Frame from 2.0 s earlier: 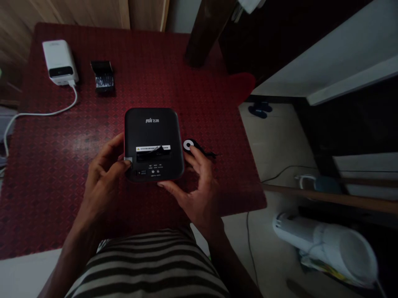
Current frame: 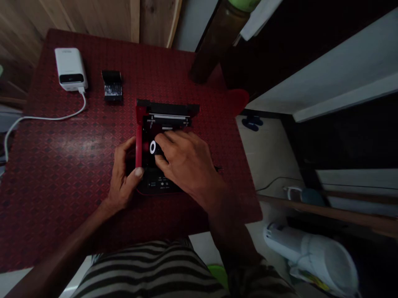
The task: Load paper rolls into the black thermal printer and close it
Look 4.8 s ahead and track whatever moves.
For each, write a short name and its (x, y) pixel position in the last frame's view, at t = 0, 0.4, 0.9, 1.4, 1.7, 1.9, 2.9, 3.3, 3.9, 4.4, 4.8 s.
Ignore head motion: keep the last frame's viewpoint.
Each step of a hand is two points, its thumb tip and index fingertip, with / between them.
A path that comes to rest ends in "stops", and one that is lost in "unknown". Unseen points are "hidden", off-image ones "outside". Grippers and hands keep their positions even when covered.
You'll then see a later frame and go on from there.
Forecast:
black paper roll with white end: (159, 148) (223, 133) (195, 128) stops
black paper roll with white end: (194, 159) (194, 159) (194, 159) (194, 159) (193, 160) (195, 159) (158, 152) (159, 157) (159, 157) hidden hidden
left hand: (142, 167)/(139, 139) (141, 165)/(139, 138) (141, 166)/(142, 137) (141, 167)/(140, 137) (141, 167)/(140, 139) (141, 167)/(142, 139) (141, 168)/(138, 139) (141, 168)/(138, 140) (132, 159)/(134, 136) (139, 118)/(147, 124) (145, 156)/(137, 135)
right hand: (160, 150)/(153, 148) (215, 137)/(220, 128) (191, 128)/(195, 122) (198, 141)/(200, 131) (190, 164)/(187, 156) (190, 161)/(190, 153) (163, 148)/(152, 150) (167, 157)/(152, 165) (163, 159)/(161, 168) (170, 169)/(162, 176) (171, 176)/(164, 178)

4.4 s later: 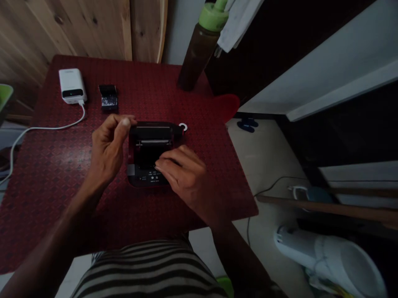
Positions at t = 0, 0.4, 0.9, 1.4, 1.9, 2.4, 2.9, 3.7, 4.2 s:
black paper roll with white end: hidden hidden hidden hidden (152, 149) (152, 149) (149, 152) (146, 152) (193, 159)
left hand: (128, 119)/(137, 125) (137, 154)/(131, 137) (134, 153)/(131, 139) (134, 165)/(131, 147) (135, 165)/(132, 147) (131, 167)/(131, 148) unknown
right hand: (159, 163)/(153, 171) (160, 169)/(154, 171) (164, 171)/(161, 161) (158, 184)/(170, 162) (157, 184)/(170, 162) (158, 188)/(166, 166) (161, 148)/(148, 149) (148, 152)/(142, 154) (191, 163)/(193, 153)

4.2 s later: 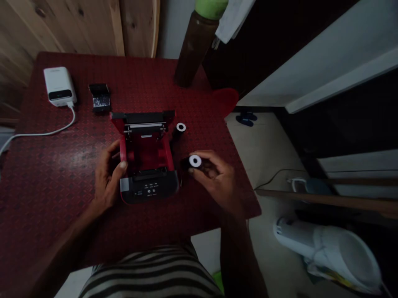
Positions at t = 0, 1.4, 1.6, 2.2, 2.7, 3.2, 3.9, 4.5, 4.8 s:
black paper roll with white end: (179, 132) (179, 132) (179, 131) (173, 163) (144, 157) (147, 158) (141, 161) hidden hidden
black paper roll with white end: (192, 163) (177, 166) stops
left hand: (125, 160)/(125, 142) (126, 176)/(121, 151) (127, 177)/(122, 151) (127, 178)/(123, 151) (127, 179)/(122, 153) (127, 180)/(123, 153) (117, 166)/(115, 145) (127, 159)/(120, 149) (130, 169)/(122, 147)
right hand: (190, 167)/(191, 156) (186, 161)/(189, 147) (179, 138)/(181, 123) (167, 167)/(164, 151) (151, 158)/(141, 161) (147, 156)/(137, 156) (150, 166)/(144, 175) (158, 179)/(148, 180) (157, 183)/(147, 182)

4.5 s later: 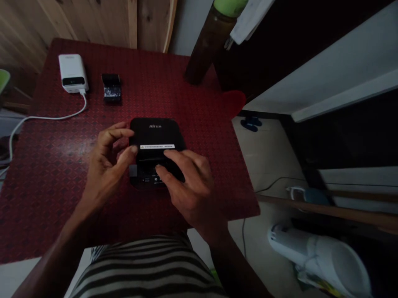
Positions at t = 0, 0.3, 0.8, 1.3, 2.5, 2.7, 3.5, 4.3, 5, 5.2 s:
black paper roll with white end: hidden hidden hidden hidden (155, 151) (152, 150) (156, 142) (183, 127) stops
black paper roll with white end: (186, 157) (186, 157) (186, 157) (186, 157) (186, 157) (186, 157) (186, 157) (186, 157) (192, 156) (199, 156)
left hand: (138, 145)/(132, 136) (139, 156)/(132, 136) (135, 157)/(131, 140) (137, 164)/(132, 146) (127, 159)/(130, 146) (130, 163)/(132, 144) (139, 167)/(132, 144) stops
right hand: (167, 167)/(157, 168) (165, 171)/(155, 170) (165, 181)/(161, 164) (168, 183)/(187, 159) (183, 158)/(166, 156) (158, 147)/(149, 153) (165, 147)/(157, 144) (180, 136)/(184, 125) (189, 160)/(186, 151) (191, 162)/(184, 148)

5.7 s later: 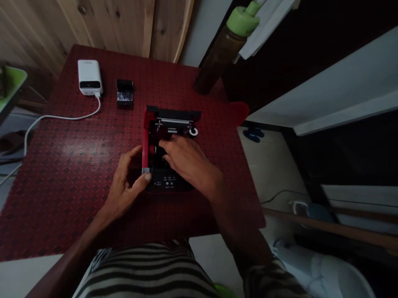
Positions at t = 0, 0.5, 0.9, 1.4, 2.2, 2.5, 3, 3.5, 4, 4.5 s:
black paper roll with white end: (161, 152) (166, 155) (165, 154) (171, 152) (171, 152) (171, 152) (171, 152) (171, 152) (171, 152) (164, 152)
left hand: (150, 171)/(143, 148) (151, 171)/(144, 148) (148, 169)/(143, 146) (149, 116)/(152, 114) (153, 158)/(146, 139) (150, 160)/(144, 144) (150, 165)/(144, 146) (150, 165)/(143, 145) (149, 166)/(145, 145) (146, 167)/(143, 146)
right hand: (169, 152)/(159, 155) (169, 157)/(155, 167) (168, 156)/(163, 167) (174, 168)/(162, 170) (170, 181)/(167, 172) (179, 186)/(187, 161) (169, 188)/(183, 165) (170, 189)/(185, 163) (198, 166)/(193, 149) (167, 154)/(157, 155)

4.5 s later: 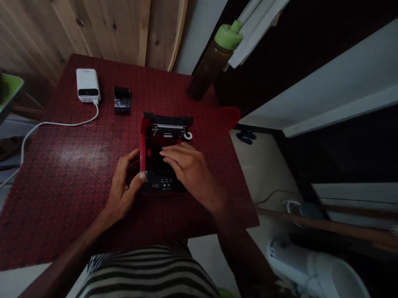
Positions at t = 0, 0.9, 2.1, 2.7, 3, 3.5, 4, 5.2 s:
black paper roll with white end: (187, 137) (187, 137) (187, 137) (194, 138) (202, 159) (159, 155) (162, 155) hidden
black paper roll with white end: (160, 156) (158, 150) (188, 169) (188, 169) hidden hidden hidden hidden
left hand: (144, 170)/(141, 150) (146, 170)/(141, 150) (139, 167)/(140, 150) (145, 169)/(142, 151) (147, 171)/(142, 151) (147, 174)/(142, 152) (147, 172)/(143, 152) (152, 160)/(143, 140)
right hand: (164, 157)/(154, 158) (160, 153)/(154, 150) (202, 176)/(197, 166) (189, 141)/(189, 135) (193, 167)/(193, 149) (167, 155)/(158, 159) (167, 156)/(151, 159) (176, 176)/(162, 178)

